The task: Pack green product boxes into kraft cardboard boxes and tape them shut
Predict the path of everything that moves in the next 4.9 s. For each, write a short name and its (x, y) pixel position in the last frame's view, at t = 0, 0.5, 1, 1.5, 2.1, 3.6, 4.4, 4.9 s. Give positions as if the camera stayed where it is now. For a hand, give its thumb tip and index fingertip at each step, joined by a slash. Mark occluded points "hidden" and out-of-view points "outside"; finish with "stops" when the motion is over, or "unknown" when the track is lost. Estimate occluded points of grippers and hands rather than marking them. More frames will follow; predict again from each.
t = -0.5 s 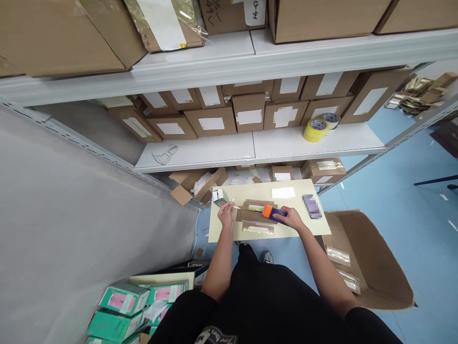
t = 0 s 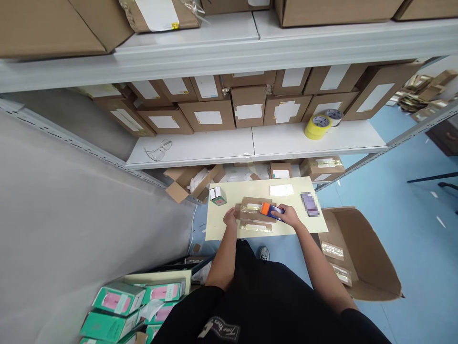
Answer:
orange and blue tape dispenser: (270, 210) (268, 211) (272, 210) (296, 215) (286, 210) (292, 213) stops
left hand: (235, 207)/(234, 208) (236, 206)/(236, 206) (242, 204)/(244, 208) (242, 204)/(243, 208) (241, 205)/(242, 208) (238, 207)/(234, 202) (233, 205)/(231, 204) (247, 217)/(238, 208)
right hand: (272, 211)/(279, 214) (269, 212)/(275, 214) (273, 210)/(282, 212) (293, 209)/(298, 207) (279, 208)/(281, 207) unknown

